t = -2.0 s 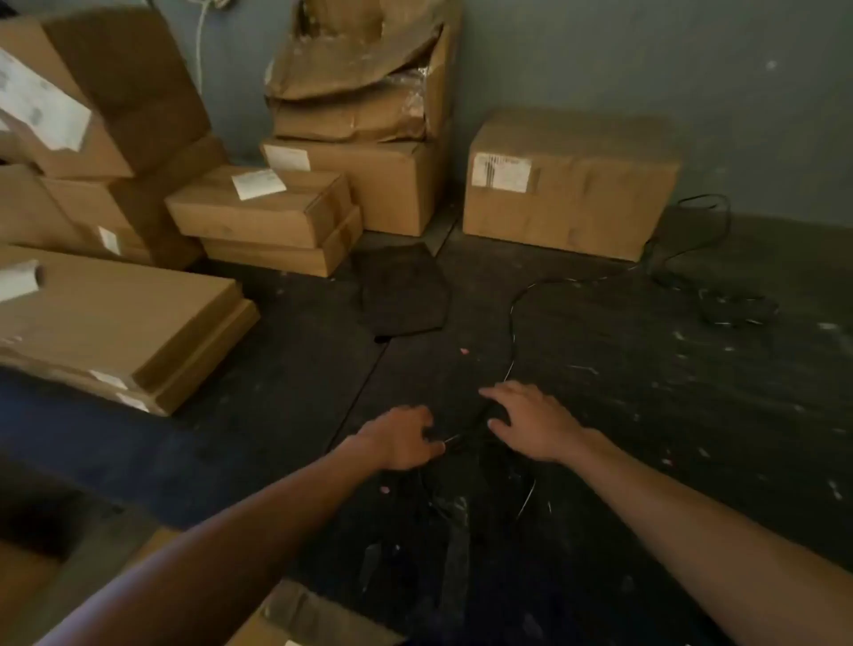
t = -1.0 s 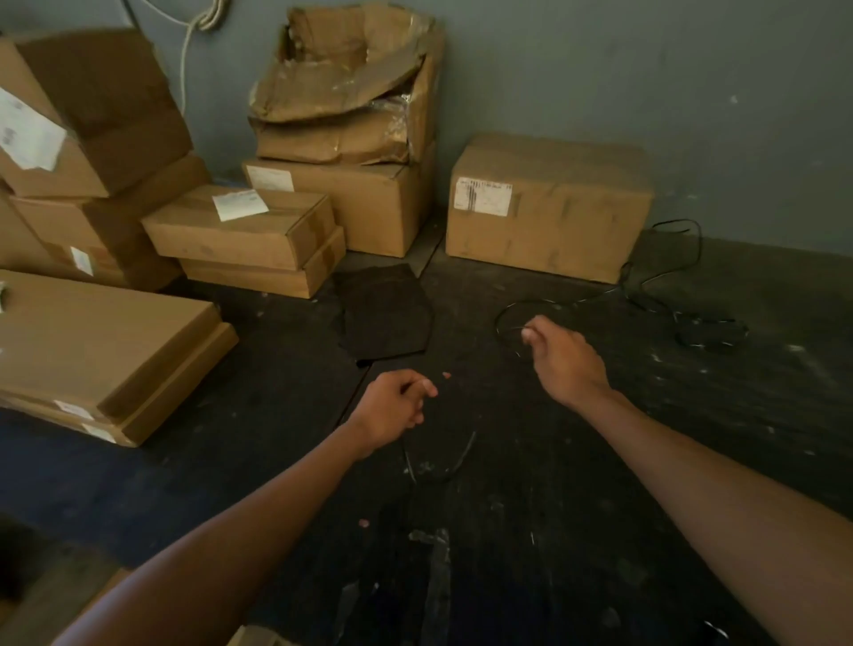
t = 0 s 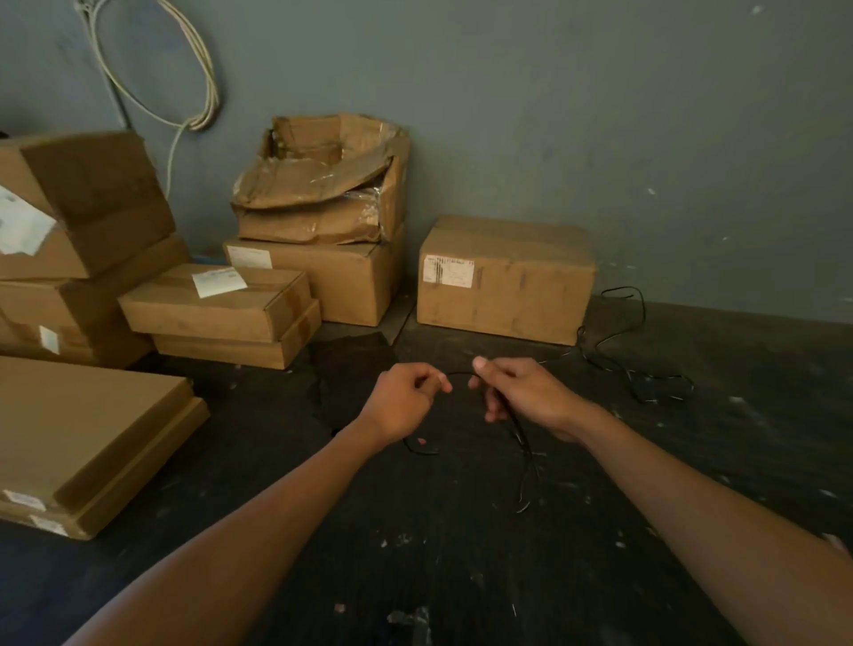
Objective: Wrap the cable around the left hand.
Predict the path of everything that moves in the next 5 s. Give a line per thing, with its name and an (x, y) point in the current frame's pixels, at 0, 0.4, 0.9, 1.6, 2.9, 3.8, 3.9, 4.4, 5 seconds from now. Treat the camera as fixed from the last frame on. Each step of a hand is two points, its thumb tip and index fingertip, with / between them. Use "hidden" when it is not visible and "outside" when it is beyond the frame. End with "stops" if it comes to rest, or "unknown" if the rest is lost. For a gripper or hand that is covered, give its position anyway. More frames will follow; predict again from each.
black cable: (520, 426) (519, 365) (514, 422) (535, 412) (560, 406) (510, 365) (512, 367) (504, 333) (471, 337)
left hand: (439, 374)/(452, 382) (440, 379)/(456, 397) (450, 356)/(470, 371) (493, 343)/(516, 352) (495, 346)/(518, 343) (526, 336)/(571, 331) (532, 338)/(575, 333) (529, 278)/(573, 264) (480, 284)/(516, 282)
right hand: (475, 361)/(469, 385) (549, 304)/(535, 315) (499, 363)/(490, 325) (507, 336)/(485, 339) (504, 333)/(506, 331) (532, 294)/(532, 298) (536, 292)/(534, 297) (507, 389)/(490, 399) (484, 379)/(480, 391)

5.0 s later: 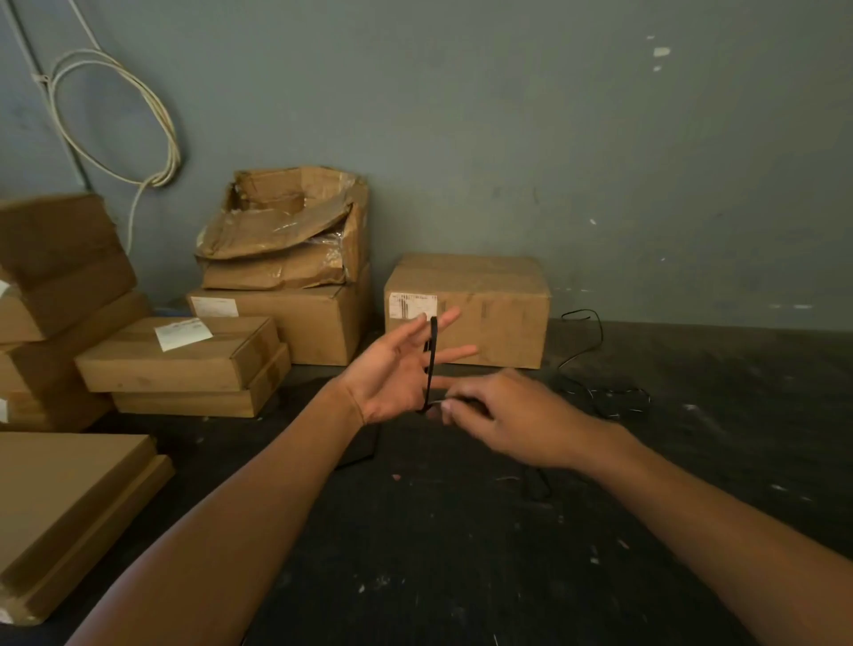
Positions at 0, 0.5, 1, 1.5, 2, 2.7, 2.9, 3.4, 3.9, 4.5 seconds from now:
black cable: (431, 369) (455, 399) (461, 381) (439, 327) (441, 365) (472, 390) (473, 364) (445, 317) (439, 353) (471, 392)
left hand: (430, 319)/(464, 315) (466, 369)/(497, 363) (466, 343)/(510, 325) (436, 278)/(467, 259) (446, 320)/(471, 306) (481, 352)/(521, 338) (478, 321)/(524, 301) (444, 275)/(473, 254) (440, 312)/(464, 299) (484, 361)/(514, 353)
right hand: (438, 408)/(436, 420) (474, 320)/(477, 318) (505, 343)/(492, 357) (432, 447)/(419, 457) (458, 395)/(468, 408) (495, 313)/(491, 317) (497, 353)/(487, 364) (432, 451)/(425, 469) (450, 379)/(471, 401) (494, 311)/(500, 305)

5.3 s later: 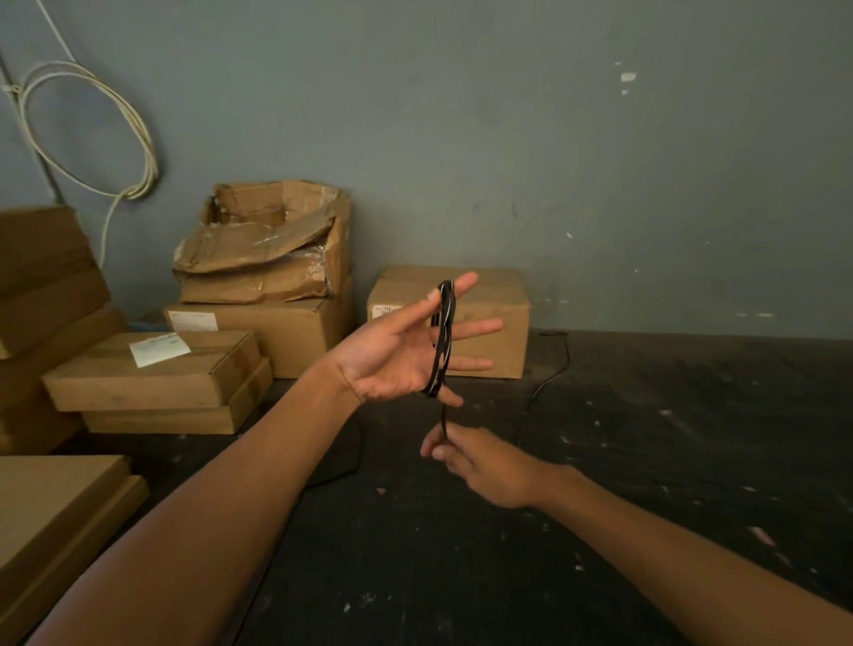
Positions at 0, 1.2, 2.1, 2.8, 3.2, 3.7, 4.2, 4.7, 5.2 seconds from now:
black cable: (443, 341) (451, 390) (459, 357) (420, 325) (440, 349) (456, 399) (463, 370) (422, 295) (410, 282)
left hand: (444, 299)/(482, 281) (460, 355)/(485, 349) (463, 315)/(507, 296) (408, 284)/(433, 266) (441, 311)/(462, 298) (466, 371)/(495, 365) (466, 339)/(504, 328) (414, 252)/(448, 238) (396, 241)/(429, 224)
right hand: (434, 447)/(423, 453) (473, 332)/(485, 327) (472, 384)/(458, 408) (430, 439)/(417, 440) (463, 378)/(469, 389) (481, 312)/(488, 305) (492, 329)/(480, 339) (423, 434)/(403, 428) (430, 433)/(424, 431)

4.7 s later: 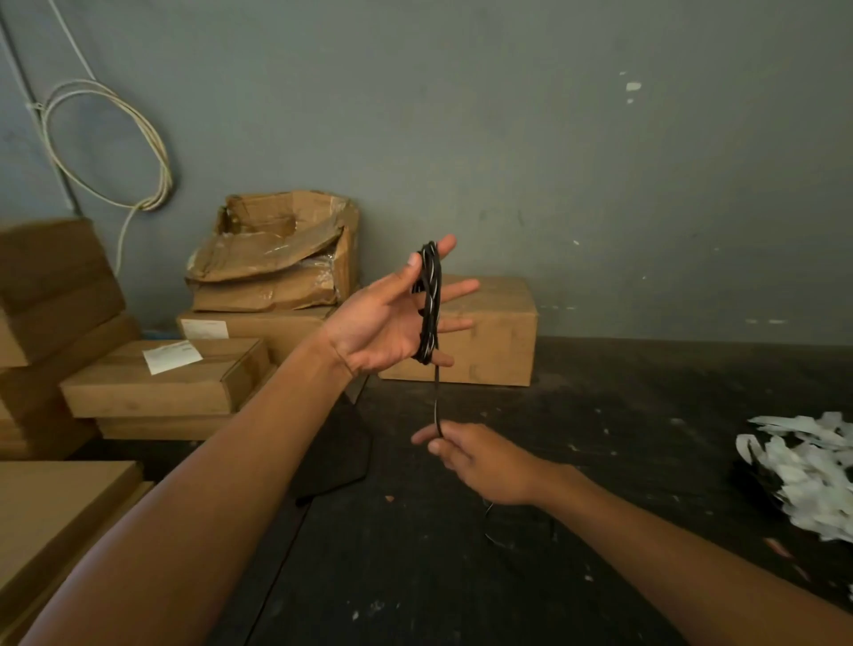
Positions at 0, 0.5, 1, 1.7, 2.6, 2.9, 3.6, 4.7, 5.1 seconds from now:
black cable: (431, 304) (418, 291) (404, 341) (454, 395) (424, 298) (406, 313) (438, 381) (447, 330) (430, 306)
left hand: (423, 262)/(456, 247) (405, 251)/(437, 234) (396, 303)/(419, 291) (463, 359)/(500, 352) (420, 257)/(457, 239) (397, 272)/(428, 258) (442, 345)/(470, 339) (447, 285)/(501, 267) (419, 263)/(451, 245)
right hand: (431, 441)/(412, 435) (438, 440)/(432, 438) (436, 385)/(439, 406) (473, 304)/(471, 303) (419, 444)/(403, 457) (414, 422)/(404, 446) (469, 281)/(472, 285) (453, 407)/(429, 380) (434, 414)/(420, 415)

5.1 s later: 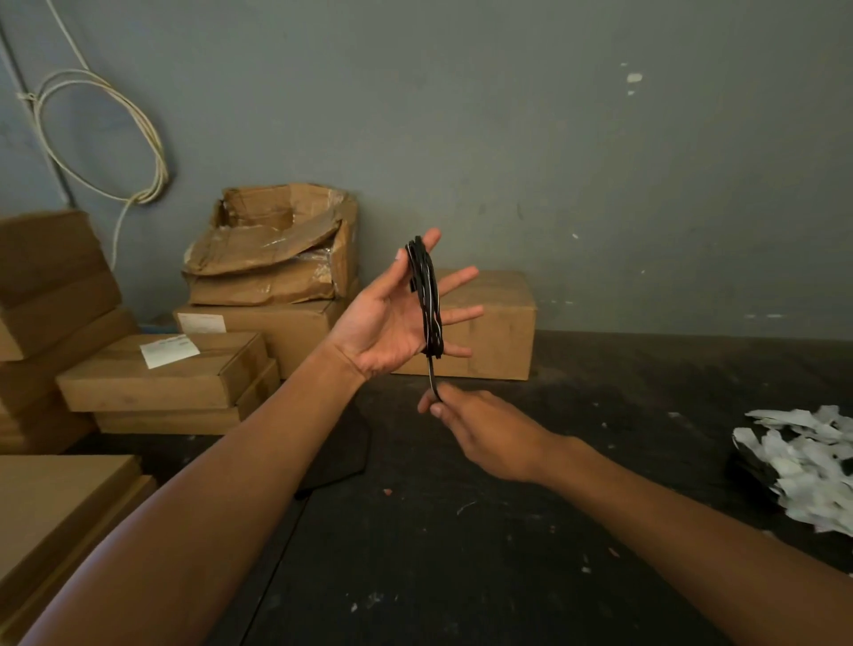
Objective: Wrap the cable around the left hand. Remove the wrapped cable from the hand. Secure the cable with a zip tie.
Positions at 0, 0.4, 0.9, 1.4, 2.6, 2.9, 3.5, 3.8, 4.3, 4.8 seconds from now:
black cable: (428, 298) (414, 329) (435, 366) (451, 392) (481, 417) (488, 461) (519, 569) (538, 621) outside (498, 617)
small black tie strap: hidden hidden hidden hidden hidden outside outside outside outside (554, 574)
left hand: (416, 255)/(449, 237) (406, 287)/(431, 274) (443, 339)/(465, 351) (468, 367)/(496, 373) (472, 372)/(478, 386) (471, 409)/(485, 430) (502, 515)/(514, 544) (524, 567)/(532, 592) (509, 583)/(515, 618) (495, 555)/(505, 587)
right hand: (431, 407)/(417, 408) (451, 391)/(443, 387) (471, 315)/(455, 323) (467, 345)/(466, 339) (480, 356)/(490, 367) (484, 428)/(485, 411) (529, 531)/(521, 522) (546, 582)/(536, 567) outside (562, 590)/(549, 561)

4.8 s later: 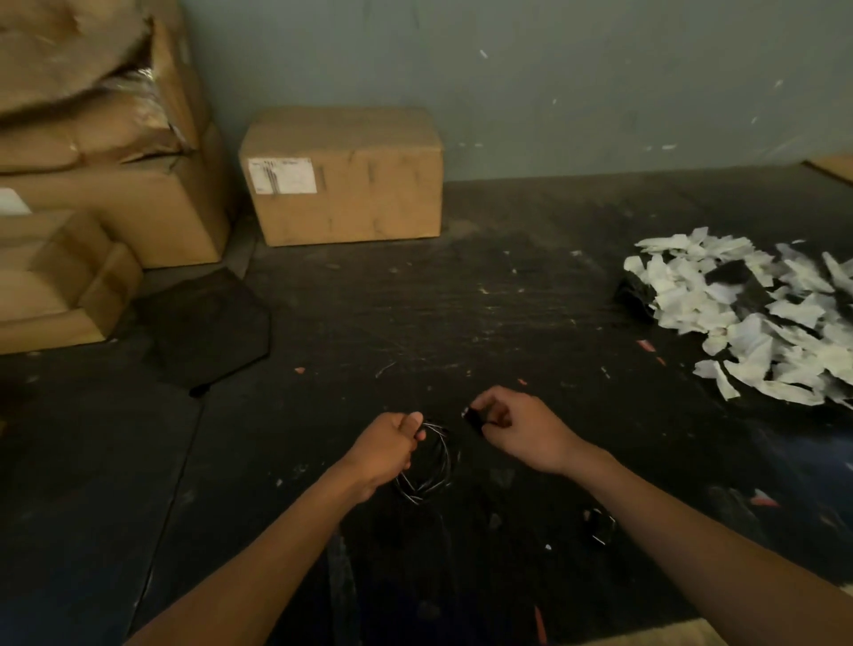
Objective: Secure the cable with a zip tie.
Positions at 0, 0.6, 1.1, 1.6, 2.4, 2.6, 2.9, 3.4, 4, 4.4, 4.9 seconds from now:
black cable: (424, 462) (414, 420) (409, 414) (394, 398) (382, 382) (388, 374) (405, 371) (397, 378) (388, 388) (389, 395) (402, 414)
small black tie strap: (473, 418) (405, 371) (405, 373) (385, 353) (392, 361) (399, 386) (384, 341) (381, 342) (373, 348) (383, 357) (397, 371)
left hand: (417, 411)/(428, 437) (396, 354)/(427, 390) (399, 358)/(416, 383) (367, 340)/(387, 366) (355, 329)/(373, 358) (362, 329)/(378, 356) (389, 345)/(404, 361) (381, 355)/(386, 360) (378, 352)/(391, 355) (384, 360)/(404, 352) (403, 377)/(416, 394)
right hand: (481, 427)/(469, 405) (415, 384)/(400, 359) (416, 370)/(410, 369) (414, 363)/(409, 362) (413, 373)/(406, 368) (401, 390)/(396, 395) (396, 366)/(390, 369) (401, 373)/(387, 366) (396, 379)/(394, 368) (396, 378)/(391, 358) (414, 366)/(408, 365)

